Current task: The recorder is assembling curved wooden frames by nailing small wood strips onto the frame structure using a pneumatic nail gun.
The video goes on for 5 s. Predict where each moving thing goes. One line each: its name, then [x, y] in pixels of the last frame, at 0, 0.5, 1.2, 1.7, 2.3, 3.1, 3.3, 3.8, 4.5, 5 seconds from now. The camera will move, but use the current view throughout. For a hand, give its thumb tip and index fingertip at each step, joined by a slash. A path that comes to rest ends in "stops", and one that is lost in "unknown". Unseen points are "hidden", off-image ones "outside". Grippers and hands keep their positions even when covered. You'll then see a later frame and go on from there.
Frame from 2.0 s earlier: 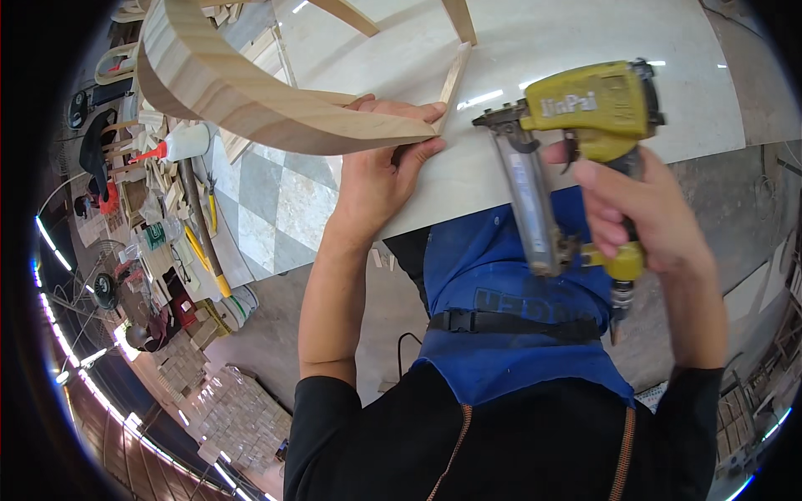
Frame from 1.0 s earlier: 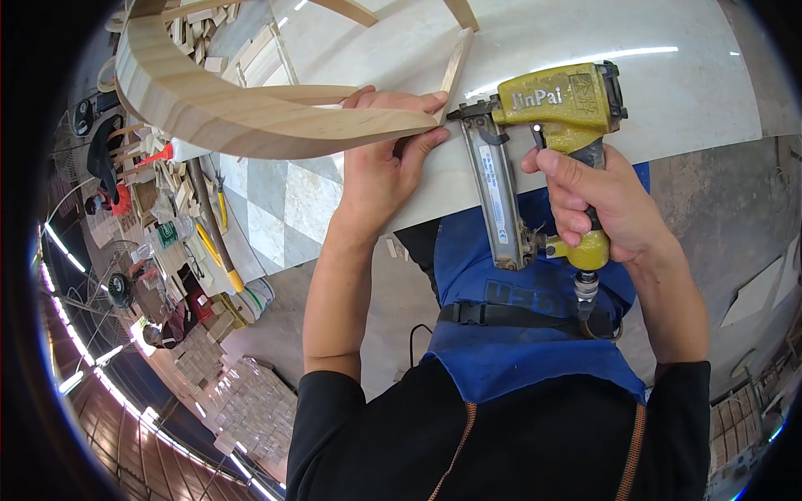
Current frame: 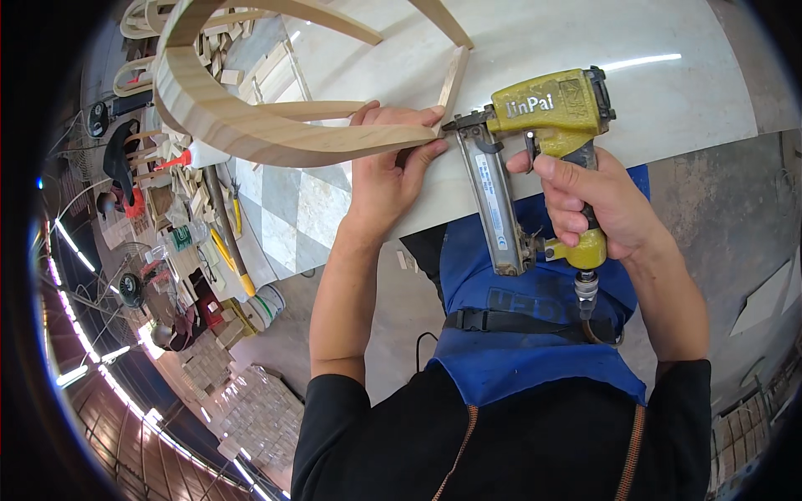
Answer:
yellow pneumatic nail gun: [551, 143] [620, 120] [571, 88] [566, 84] [561, 84] [561, 82] [578, 54] [603, 39] stops
curved wooden frame: [263, 94] [269, 59] [296, 22] [315, 10] [309, 16] [300, 21] [285, 50] [275, 96] [281, 92] [282, 86]
left hand: [439, 141]/[444, 119] [390, 106]/[379, 53] [473, 23]/[478, 5] [477, 17]/[478, 4] [476, 20]/[475, 6] [473, 21]/[479, 7] [455, 34]/[464, 16] [333, 206]/[327, 182] [261, 199]/[251, 183] [303, 239]/[293, 227]
right hand: [536, 158]/[512, 166] [666, 148]/[652, 77] [606, 79]/[579, 42] [600, 71]/[572, 40] [592, 70]/[566, 43] [601, 66]/[585, 41] [617, 44]/[598, 10] [484, 82]/[467, 35] [370, 200]/[369, 170] [427, 236]/[412, 211]

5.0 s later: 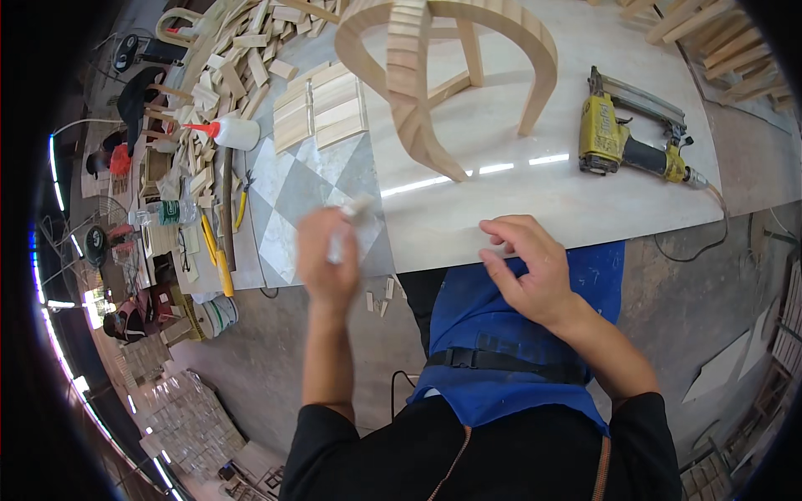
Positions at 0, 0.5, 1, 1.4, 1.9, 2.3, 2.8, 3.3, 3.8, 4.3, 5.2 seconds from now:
yellow pneumatic nail gun: [627, 135] [627, 135] [627, 135] [627, 135] [627, 135] [627, 135] [639, 143] [669, 175] [599, 202] [605, 197] [603, 195]
curved wooden frame: [439, 69] [439, 69] [429, 67] [448, 62] [458, 60] [478, 60] [460, 79] [445, 83] [484, 101] [509, 93] [498, 102]
small wood strip: [348, 225] [519, 211] [547, 147] [531, 131] [536, 127] [530, 151] [535, 135] [531, 136] [537, 141] [549, 137] [544, 139]
left hand: [350, 229]/[348, 213] [447, 187]/[439, 160] [496, 189]/[501, 161] [516, 173]/[524, 154] [514, 169]/[525, 150] [521, 168]/[533, 150] [518, 174]/[530, 155] [516, 176]/[525, 157] [524, 174]/[535, 155] [537, 171]/[549, 150] [531, 172]/[545, 152]
right hand: [487, 253]/[487, 227] [539, 213]/[533, 191] [549, 163]/[542, 151] [537, 149]/[530, 140] [538, 148]/[533, 135] [571, 151]/[557, 120] [657, 157]/[656, 120] [653, 201]/[642, 164] [600, 192]/[578, 198] stops

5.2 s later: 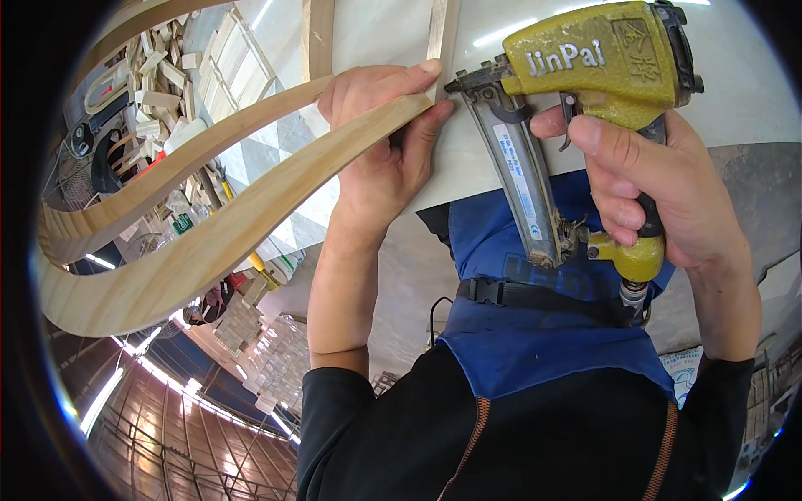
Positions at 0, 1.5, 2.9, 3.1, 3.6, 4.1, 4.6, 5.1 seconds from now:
yellow pneumatic nail gun: [599, 106] [740, 82] [585, 51] [580, 53] [586, 48] [584, 47] [579, 51] outside
curved wooden frame: [200, 175] [158, 139] [158, 65] [161, 69] [144, 80] [145, 90] [150, 87] [161, 129]
small wood strip: [442, 44] [404, 60] [424, 26] [425, 31] [421, 27] [419, 32] [419, 33] [408, 57]
left hand: [447, 103]/[444, 72] [372, 152]/[365, 104] outside outside outside outside outside outside
right hand: [569, 119]/[541, 132] [711, 218]/[700, 142] [623, 41]/outside [618, 45]/outside [627, 25]/outside [627, 22]/outside [624, 31]/outside unknown

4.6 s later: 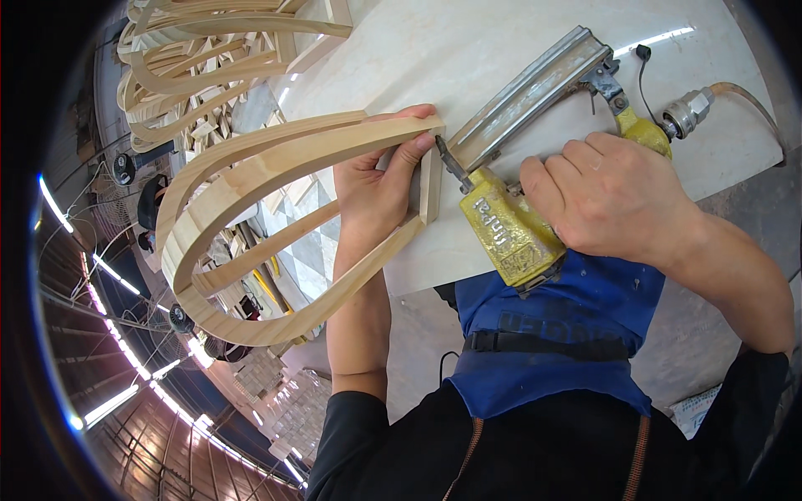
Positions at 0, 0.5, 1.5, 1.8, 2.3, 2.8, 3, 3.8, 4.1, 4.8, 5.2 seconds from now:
yellow pneumatic nail gun: [541, 173] [575, 71] [600, 102] stops
curved wooden frame: [276, 210] [276, 230] [301, 257] [292, 257] [292, 257] [297, 236] [287, 242] [270, 269] [271, 283] [262, 288] [274, 273]
small wood strip: [431, 178] [424, 197] [367, 273] [354, 278] hidden hidden hidden hidden hidden hidden hidden
small wood strip: hidden hidden [285, 273] [280, 266] [400, 318] [404, 267] [416, 243] [367, 291] [371, 299] hidden hidden
left hand: [429, 137]/[428, 116] [404, 173]/[403, 133] [311, 263]/[293, 252] [307, 254]/[299, 244] [405, 320]/[400, 310] [400, 250]/[385, 234] [420, 251]/[409, 233] [399, 288]/[387, 270] [403, 303]/[386, 284] [378, 307]/[363, 295] [381, 300]/[367, 287]
right hand: [553, 174]/[535, 149] [594, 122]/[567, 73] [388, 290]/[392, 281] [412, 312]/[400, 298] [416, 321]/[400, 305] [442, 247]/[426, 238] [446, 226]/[426, 217] [401, 273]/[370, 266] [410, 283]/[378, 281] [394, 285]/[359, 279] [393, 277]/[361, 259]

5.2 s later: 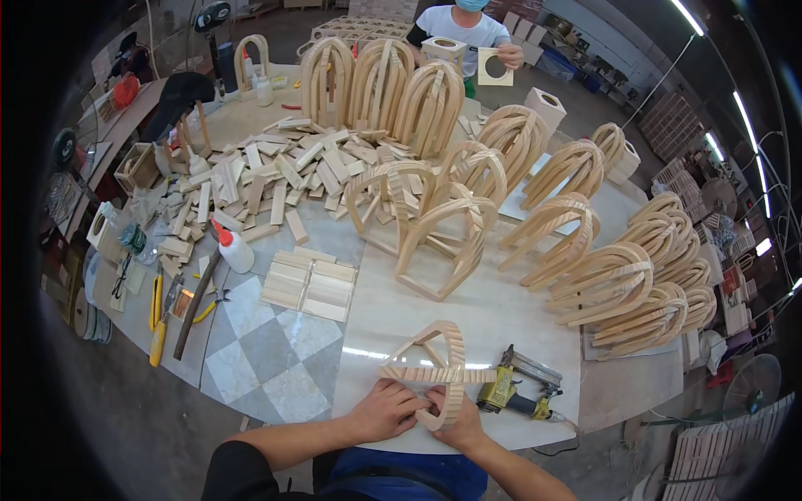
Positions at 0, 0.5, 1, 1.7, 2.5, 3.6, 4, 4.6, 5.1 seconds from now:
curved wooden frame: [439, 372] [450, 336] [436, 356] [413, 425] [397, 408] [428, 385] [436, 421] [435, 449] [437, 439]
left hand: [414, 419]/[421, 408] [438, 380]/[448, 371] [414, 399]/[421, 388] [399, 450]/[404, 442] [389, 446]/[391, 437] [406, 431]/[413, 421] [416, 453]/[419, 447] [422, 479]/[427, 472] [419, 471]/[423, 465]
right hand: [428, 410]/[426, 392] [448, 378]/[447, 359] [429, 394]/[425, 375] [404, 446]/[392, 436] [401, 435]/[396, 416] [420, 427]/[419, 405] [431, 450]/[432, 432] [442, 468]/[445, 452] [435, 462]/[440, 443]

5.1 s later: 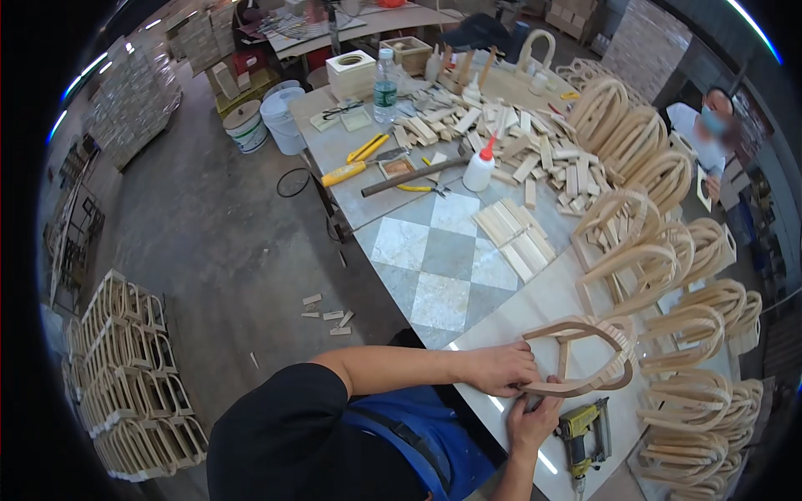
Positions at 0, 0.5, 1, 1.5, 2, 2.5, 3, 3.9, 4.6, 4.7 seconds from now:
curved wooden frame: [585, 354] [596, 315] [595, 314] [611, 291] [612, 287] [605, 285] [602, 300] [613, 287] [623, 300] [625, 303]
left hand: [515, 392]/[528, 387] [550, 358]/[559, 353] [553, 353]/[572, 350] [565, 357]/[582, 353] [568, 356]/[584, 355] [574, 351]/[583, 350] [574, 357]/[588, 355] [570, 360]/[586, 361] stops
right hand: [524, 398]/[551, 379] [557, 363]/[578, 344] [562, 362]/[579, 344] [577, 366]/[591, 353] [582, 365]/[592, 355] [588, 360]/[596, 346] [589, 365]/[599, 348] [585, 364]/[596, 352] [592, 365]/[598, 361] [592, 366]/[596, 361]

